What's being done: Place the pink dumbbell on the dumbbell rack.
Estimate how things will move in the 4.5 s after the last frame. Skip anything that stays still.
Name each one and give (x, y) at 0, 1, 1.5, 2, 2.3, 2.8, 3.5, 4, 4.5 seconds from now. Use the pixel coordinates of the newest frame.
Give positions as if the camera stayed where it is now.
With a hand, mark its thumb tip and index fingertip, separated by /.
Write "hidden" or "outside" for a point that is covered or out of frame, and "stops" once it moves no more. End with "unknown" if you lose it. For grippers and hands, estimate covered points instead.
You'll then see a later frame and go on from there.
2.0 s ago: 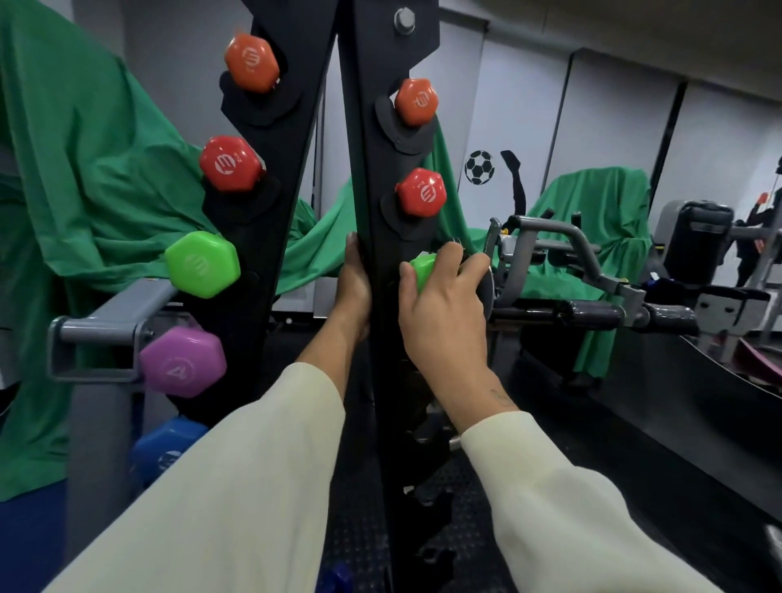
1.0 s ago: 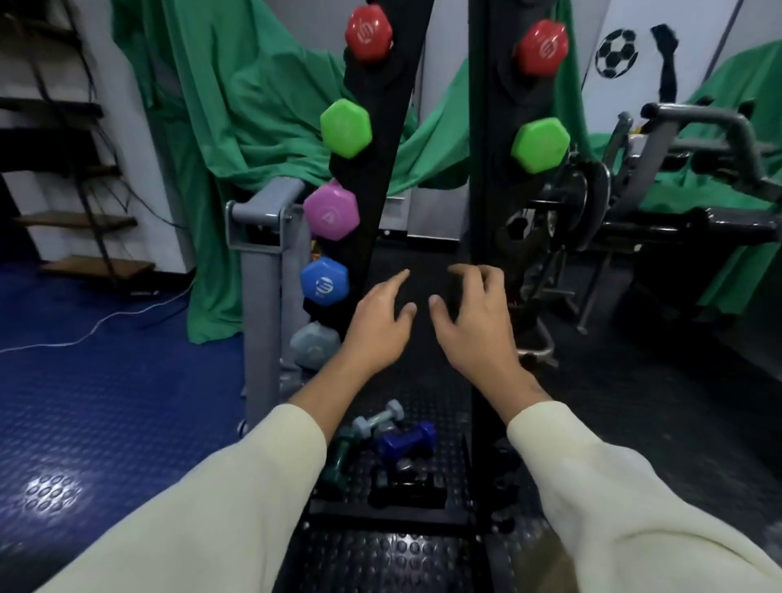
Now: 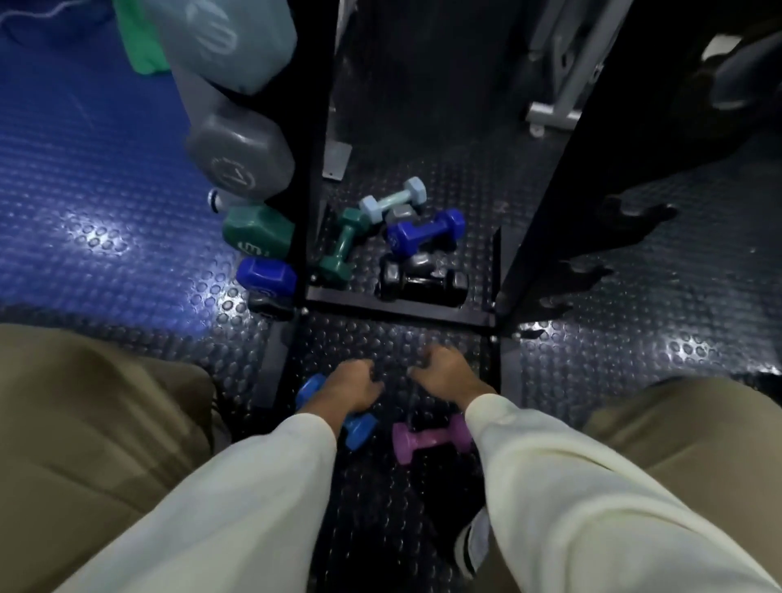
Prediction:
pink dumbbell: (431, 438) (433, 394) (433, 255) outside hidden hidden hidden hidden hidden
left hand: (383, 384)/(375, 378) (423, 382)/(408, 382) (419, 239)/(402, 224) outside unknown
right hand: (409, 372)/(421, 368) (452, 383)/(456, 381) (454, 257)/(466, 242) outside unknown

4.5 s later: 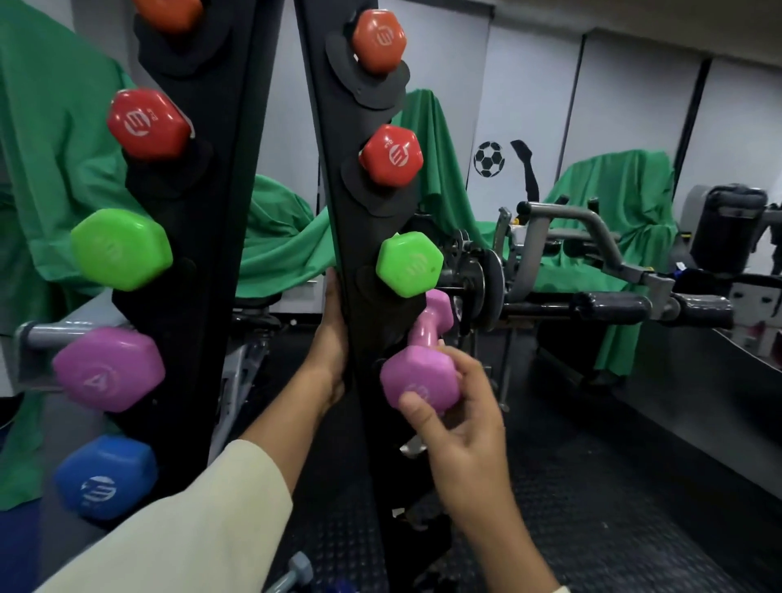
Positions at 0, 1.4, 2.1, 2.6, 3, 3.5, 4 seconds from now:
left hand: (340, 272)/(393, 287) (356, 285)/(404, 301) (343, 282)/(399, 292) (350, 338)/(352, 317) (369, 370)/(348, 322) (366, 369)/(356, 327) (381, 423)/(348, 349)
right hand: (405, 394)/(431, 350) (413, 370)/(429, 334) (414, 357)/(431, 304) (404, 371)/(449, 317) (382, 344)/(424, 332) (383, 374)/(413, 335) (389, 382)/(418, 324)

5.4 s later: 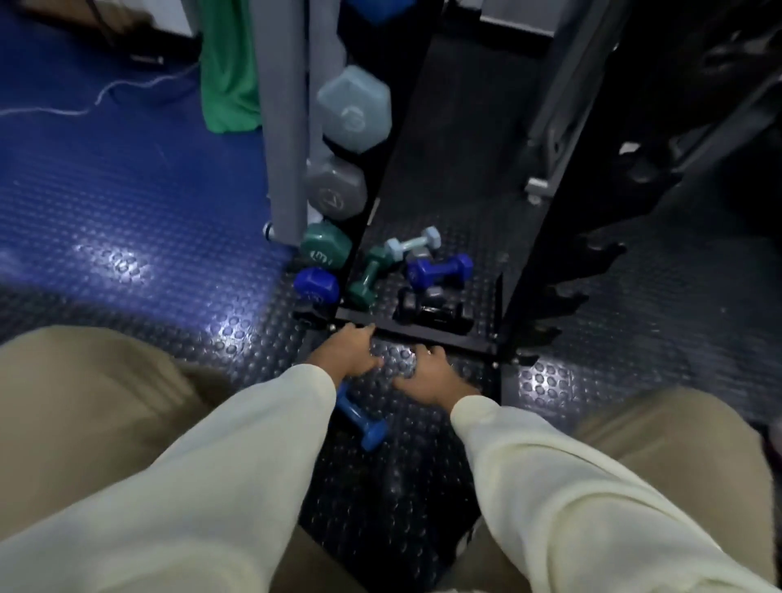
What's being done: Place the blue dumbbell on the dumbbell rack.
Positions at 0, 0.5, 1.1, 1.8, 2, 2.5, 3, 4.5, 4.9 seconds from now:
blue dumbbell: (357, 415) (358, 404) (380, 379) (477, 270) (526, 216) outside outside outside outside
left hand: (383, 359)/(373, 325) (342, 417)/(342, 385) (358, 405)/(363, 382) (449, 275)/(427, 256) (481, 217)/(466, 190) (684, 8)/outside outside/(726, 12) outside outside
right hand: (387, 381)/(406, 356) (361, 451)/(383, 412) (402, 396)/(396, 383) (493, 289)/(512, 263) (559, 235)/(574, 222) outside outside (704, 54)/(767, 53) outside

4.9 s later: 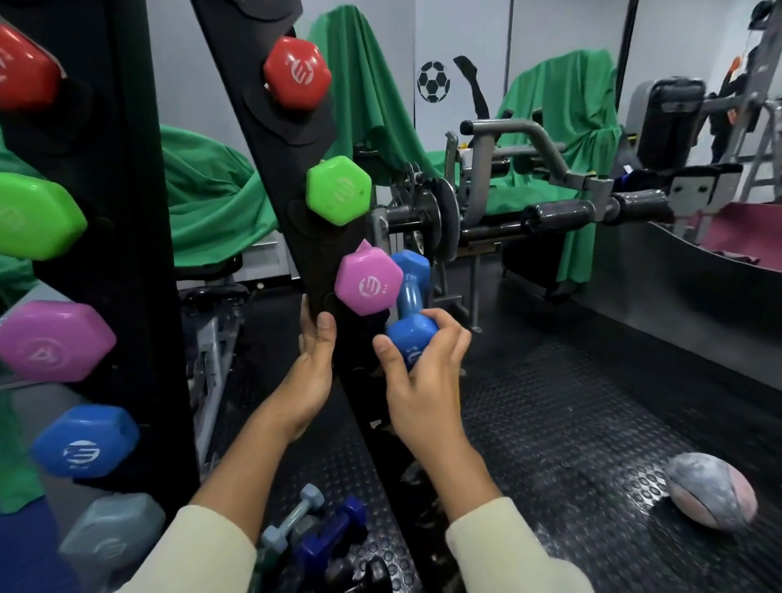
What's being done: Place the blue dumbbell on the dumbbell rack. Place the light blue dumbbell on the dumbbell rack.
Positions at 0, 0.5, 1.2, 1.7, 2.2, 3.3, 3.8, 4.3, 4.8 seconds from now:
blue dumbbell: (412, 312) (389, 365) (384, 368) (378, 365) (389, 360) stops
left hand: (321, 312)/(306, 300) (296, 301)/(344, 302) (322, 347)/(314, 323) (360, 397)/(326, 339) (349, 456)/(331, 395) outside (306, 589)/(290, 578) outside (293, 543)/(283, 543)
right hand: (381, 340)/(420, 317) (373, 390)/(417, 340) (392, 379)/(406, 326) (357, 379)/(372, 342) (368, 427)/(380, 364) outside/(339, 575) (347, 568)/(358, 559) (361, 586)/(370, 564) outside/(367, 565)

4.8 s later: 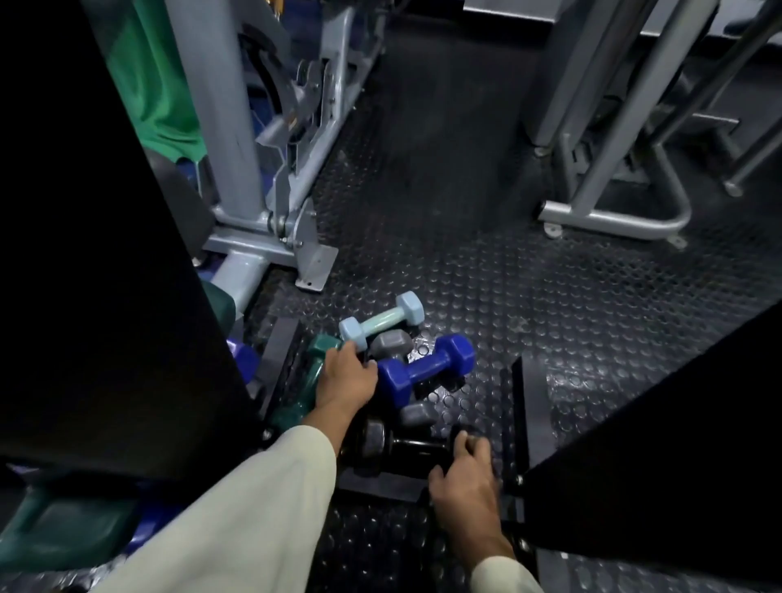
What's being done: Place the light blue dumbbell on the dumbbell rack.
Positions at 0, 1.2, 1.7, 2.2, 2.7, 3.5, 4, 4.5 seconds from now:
light blue dumbbell: (382, 320) (387, 320) (390, 318) (422, 353) (425, 409) (419, 431) (401, 490) outside
left hand: (374, 359)/(362, 349) (367, 341)/(366, 326) (376, 344)/(373, 322) (415, 359)/(400, 344) (412, 427)/(376, 415) (399, 461)/(384, 430) (355, 540)/(339, 483) unknown
right hand: (435, 464)/(461, 435) (421, 463)/(469, 416) (419, 470)/(465, 420) (445, 487)/(461, 444) (429, 432)/(456, 388) (449, 410)/(477, 406) (446, 501)/(477, 461) unknown

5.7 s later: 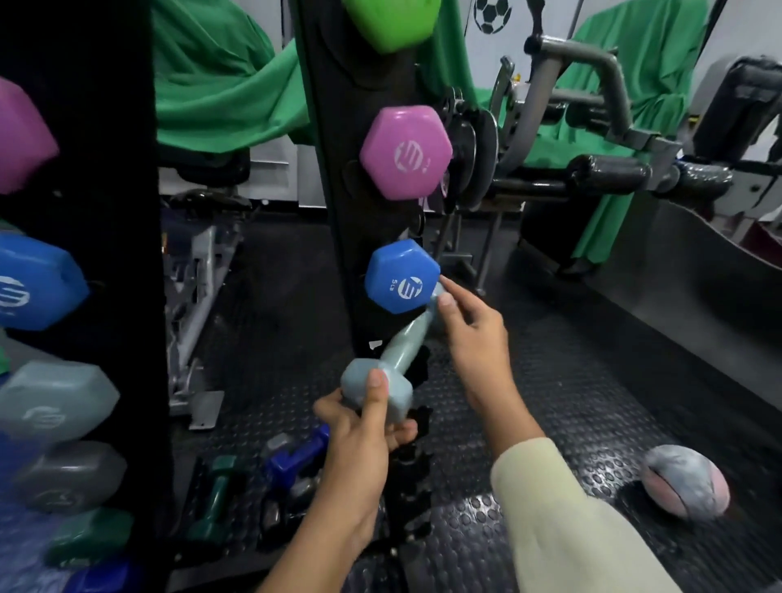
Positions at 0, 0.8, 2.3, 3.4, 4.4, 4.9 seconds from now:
light blue dumbbell: (398, 352) (400, 365) (414, 342) (404, 359) (392, 366) (394, 355)
left hand: (381, 374)/(373, 382) (337, 356)/(331, 346) (345, 241)/(382, 259) (375, 392)/(342, 330) (368, 405)/(342, 343) (371, 427)/(350, 353)
right hand: (441, 293)/(440, 276) (398, 373)/(405, 381) (388, 363)/(439, 320) (378, 360)/(431, 342) (393, 372)/(414, 329) (384, 361)/(395, 336)

